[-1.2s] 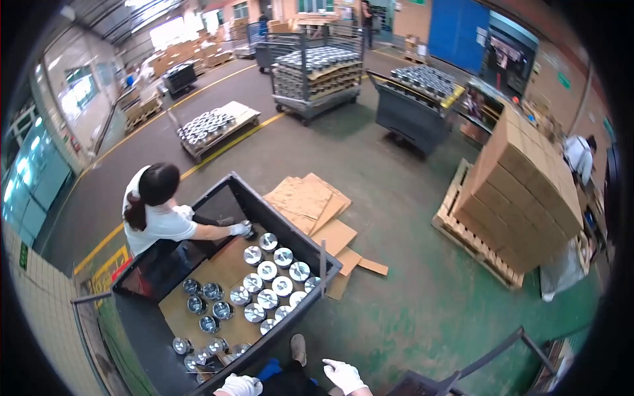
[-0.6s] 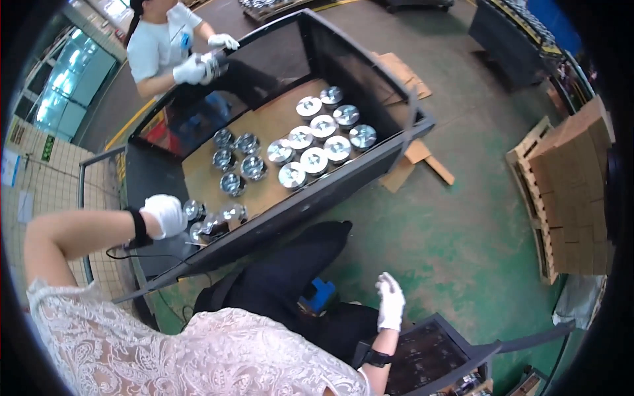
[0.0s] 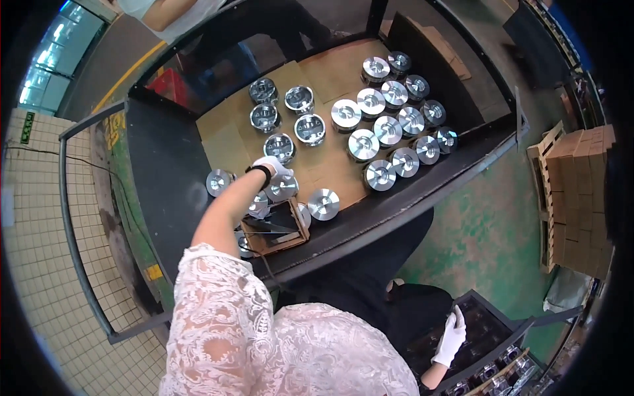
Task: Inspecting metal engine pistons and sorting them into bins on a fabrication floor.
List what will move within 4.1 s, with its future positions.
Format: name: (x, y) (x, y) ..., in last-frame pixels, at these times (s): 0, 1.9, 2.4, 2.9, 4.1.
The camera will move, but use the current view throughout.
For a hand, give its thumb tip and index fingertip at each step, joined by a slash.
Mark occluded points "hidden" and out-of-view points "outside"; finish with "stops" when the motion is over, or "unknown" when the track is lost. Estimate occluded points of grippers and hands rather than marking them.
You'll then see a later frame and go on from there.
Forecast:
shiny metal piston: (281, 187) (460, 353) (471, 343) (468, 337) (465, 365)
left hand: (292, 175)/(277, 170) (461, 336)/(466, 327) (494, 302)/(483, 313) (499, 317)/(499, 309) (450, 373)/(492, 351)
right hand: (453, 314)/(456, 307) (471, 356)/(473, 336) (451, 360)/(452, 332) (465, 341)/(471, 322) (465, 366)/(476, 347)

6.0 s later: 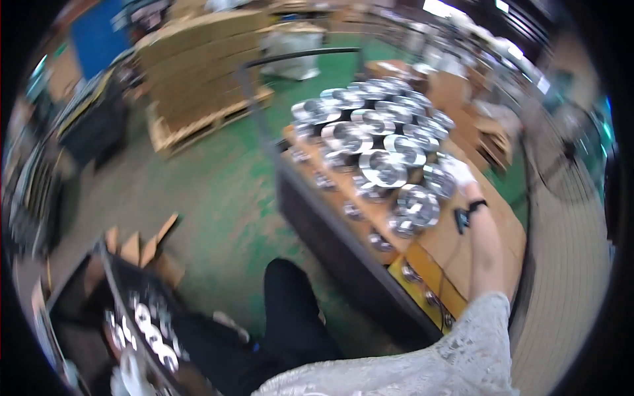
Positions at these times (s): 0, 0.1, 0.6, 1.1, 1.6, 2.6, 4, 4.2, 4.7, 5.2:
shiny metal piston: (443, 164) hidden hidden hidden hidden (459, 167) stops
shiny metal piston: hidden hidden (232, 378) (226, 370) (201, 374) (254, 295) (209, 297) (207, 297) (254, 309) (298, 305)
left hand: (139, 354)/(136, 344) (129, 366)/(119, 351) outside (233, 364)/(214, 371) (198, 370)/(194, 378) (233, 296)/(241, 290) (193, 293)/(208, 279) (194, 294)/(209, 280) (272, 330)/(201, 296) (313, 330)/(272, 280)
right hand: (445, 162)/(444, 158) (462, 167)/(459, 161) (229, 226)/(219, 207) (258, 255)/(248, 242) (232, 306)/(224, 300) (263, 269)/(244, 281) (234, 303)/(208, 272) (228, 314)/(217, 274) (266, 263)/(237, 264) (295, 335)/(291, 324)

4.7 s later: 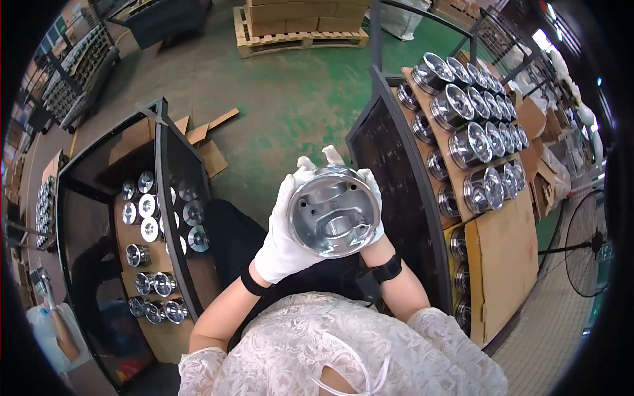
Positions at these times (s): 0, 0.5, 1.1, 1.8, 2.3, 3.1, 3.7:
shiny metal piston: (335, 212) (375, 222) (532, 222) (515, 158) hidden hidden hidden
shiny metal piston: (175, 246) (175, 246) (175, 246) (175, 246) (175, 246) (182, 261) (189, 223)
left hand: (343, 241)/(295, 176) (379, 254)/(365, 187) (305, 170)/(300, 156) (202, 203)/(193, 195) (120, 299)/(123, 305) (184, 261)/(184, 259) (163, 254)/(158, 229)
right hand: (362, 170)/(333, 160) (372, 251)/(369, 239) (542, 204)/(539, 210) (513, 148)/(511, 148) (464, 117)/(456, 108) (336, 205)/(334, 204) (229, 190)/(214, 191)

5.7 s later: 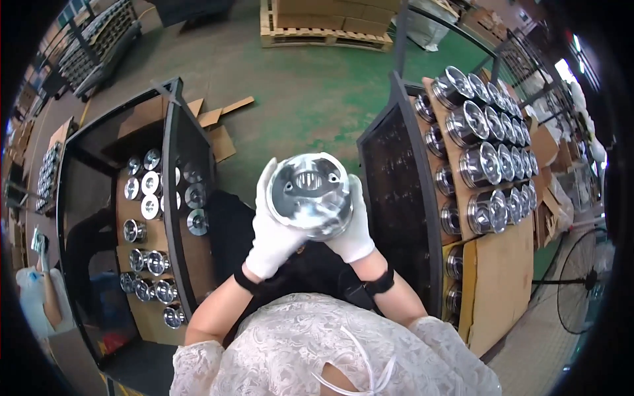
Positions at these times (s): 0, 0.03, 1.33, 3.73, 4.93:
shiny metal piston: (309, 196) (316, 197) (531, 252) hidden (541, 197)
shiny metal piston: (171, 202) (171, 202) hidden (173, 216) (332, 218)
left hand: (320, 213)/(276, 162) (328, 224)/(281, 164) (296, 178)/(291, 166) (168, 224)/(170, 219) (315, 181)/(328, 187)
right hand: (352, 179)/(320, 172) (357, 178)/(323, 170) (543, 239)/(537, 245) (355, 199)/(354, 196) (364, 196)/(341, 191)

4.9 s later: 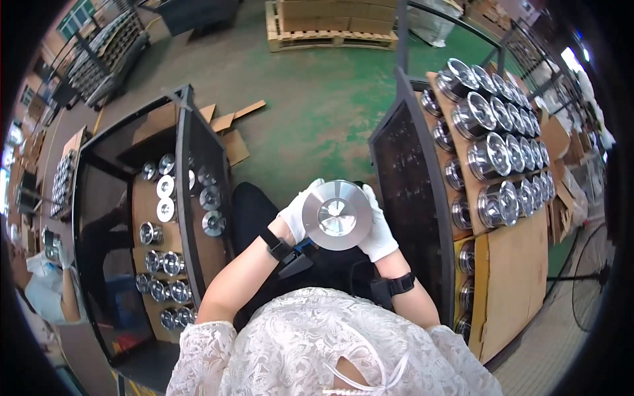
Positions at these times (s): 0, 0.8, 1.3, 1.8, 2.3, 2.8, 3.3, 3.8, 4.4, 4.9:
shiny metal piston: (337, 215) (335, 175) (312, 185) (360, 199) (412, 260) (508, 253) hidden hidden hidden (503, 250)
shiny metal piston: (213, 223) (213, 223) (213, 223) (213, 223) (213, 223) (213, 223) (212, 226) (212, 230) (188, 232) (223, 190)
left hand: (319, 180)/(332, 185) (300, 184)/(304, 164) (287, 186)/(300, 170) (371, 231)/(330, 158) (376, 247)/(381, 187) (166, 151)/(157, 131) (140, 217)/(138, 215) (220, 236)/(221, 236) (199, 239)/(200, 233) (214, 206)/(220, 191)
right hand: (368, 192)/(346, 188) (343, 190)/(356, 156) (329, 208)/(343, 168) (393, 190)/(381, 175) (417, 257)/(412, 250) (507, 245)/(504, 245) (500, 217)/(507, 208) (401, 190)/(401, 180) (355, 213)/(352, 204) (280, 167)/(268, 164)

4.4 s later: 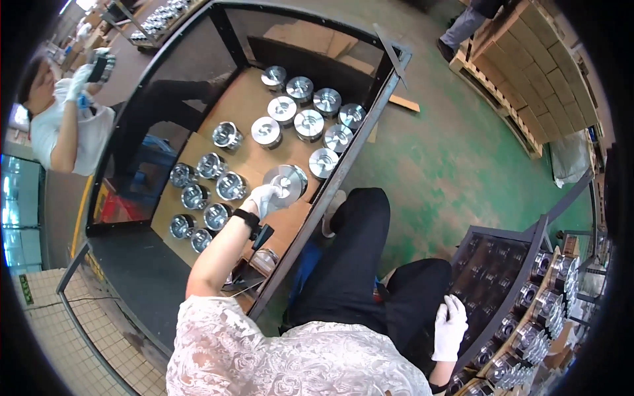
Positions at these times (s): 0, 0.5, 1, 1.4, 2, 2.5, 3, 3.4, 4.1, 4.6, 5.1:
shiny metal piston: (285, 185) (473, 312) (464, 327) (484, 316) (499, 324) (490, 332) (506, 366) (478, 393) outside hidden hidden
left hand: (283, 192)/(287, 184) (413, 270)/(423, 253) (436, 278)/(443, 282) (471, 231)/(462, 239) (465, 294)/(473, 262) (448, 286)/(457, 262) (452, 342)/(495, 297) (434, 338)/(473, 307) (448, 221)/(450, 187) (148, 106)/(167, 96) (246, 185)/(245, 183)
right hand: (445, 309)/(449, 300) (463, 259)/(451, 239) (467, 302)/(454, 287) (468, 323)/(454, 289) (465, 301)/(497, 280) (457, 318)/(484, 295) (491, 323)/(489, 304) (446, 350)/(434, 348) outside (495, 382)/(496, 378) (517, 315)/(523, 304)

